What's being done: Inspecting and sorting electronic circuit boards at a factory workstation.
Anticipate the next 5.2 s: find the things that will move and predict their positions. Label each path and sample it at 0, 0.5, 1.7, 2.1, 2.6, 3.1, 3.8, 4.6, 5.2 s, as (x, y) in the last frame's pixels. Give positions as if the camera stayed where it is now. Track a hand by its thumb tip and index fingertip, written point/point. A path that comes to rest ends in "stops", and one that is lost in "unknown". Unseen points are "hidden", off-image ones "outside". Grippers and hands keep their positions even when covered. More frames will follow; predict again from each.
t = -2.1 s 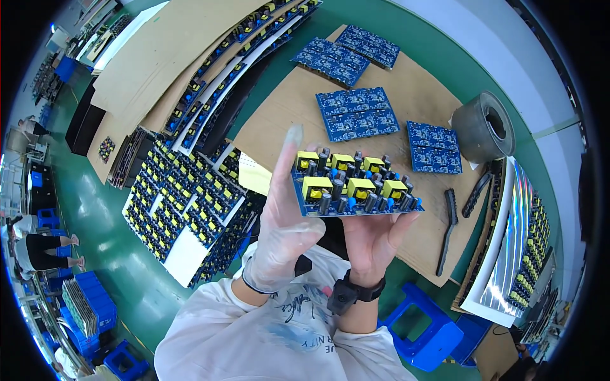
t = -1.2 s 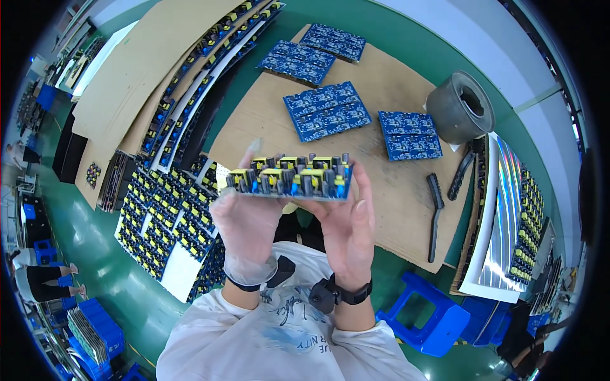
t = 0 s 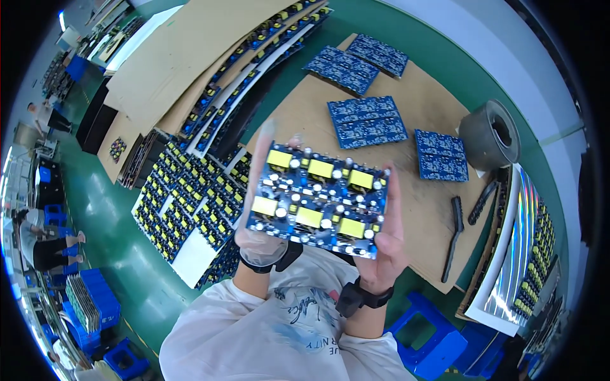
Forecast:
blue circuit board with yellow transformers: (317, 200) (345, 199) (319, 184) (319, 185) (319, 189) (316, 187) (300, 189) (189, 261) (196, 256)
left hand: (271, 233)/(271, 132) (302, 211)/(277, 143) (256, 170)/(271, 160) (260, 166)/(280, 163) (262, 169)/(279, 170) (256, 170)/(276, 166) (248, 172)/(267, 160) (181, 276)/(183, 268) (206, 263)/(190, 249)
right hand: (381, 237)/(382, 167) (378, 256)/(399, 176) (392, 197)/(367, 180) (391, 196)/(372, 181) (388, 202)/(366, 195) (382, 203)/(362, 198) (371, 207)/(354, 201) (205, 260)/(204, 260) (216, 213)/(214, 213)

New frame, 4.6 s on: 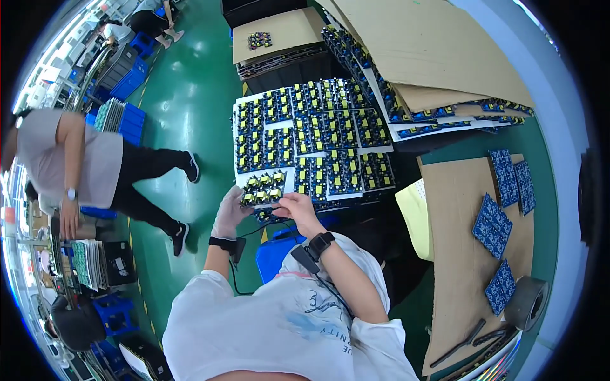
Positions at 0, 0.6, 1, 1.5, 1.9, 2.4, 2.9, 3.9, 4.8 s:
blue circuit board with yellow transformers: (263, 189) (276, 191) (277, 190) (285, 185) (305, 160) (331, 207) stops
blue circuit board with yellow transformers: (492, 226) (492, 226) (492, 226) (492, 226) (479, 219) (452, 239) (452, 275) (472, 262) (469, 260)
left hand: (238, 191)/(244, 186) (274, 202)/(272, 179) (275, 216)/(274, 189) (279, 206)/(274, 182) (295, 166)/(297, 156) (454, 245)/(457, 242) (456, 246)/(455, 252) (468, 241)/(467, 240) (464, 255)/(474, 238)
right hand: (281, 201)/(277, 199) (336, 178)/(330, 175) (341, 183)/(334, 178) (475, 246)/(473, 230) (485, 247)/(488, 250) (456, 291)/(459, 287) (473, 300)/(478, 288) (483, 312)/(484, 289) (478, 308)/(479, 285)

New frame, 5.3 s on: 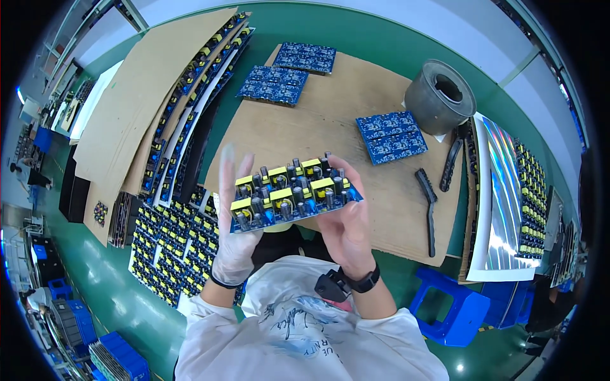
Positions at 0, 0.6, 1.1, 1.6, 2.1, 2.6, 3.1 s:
blue circuit board with yellow transformers: (294, 194) (286, 194) (280, 197) (288, 192) (281, 195) (254, 208) (215, 271)
left hand: (267, 219)/(229, 152) (254, 210)/(236, 162) (252, 224)/(226, 164) (265, 222)/(233, 163) (261, 220)/(230, 164) (212, 230)/(212, 154) (175, 266)/(199, 234)
right hand: (358, 205)/(329, 157) (341, 216)/(342, 152) (335, 223)/(332, 155) (355, 205)/(335, 159) (345, 215)/(334, 159) (279, 254)/(320, 164) (252, 311)/(220, 218)

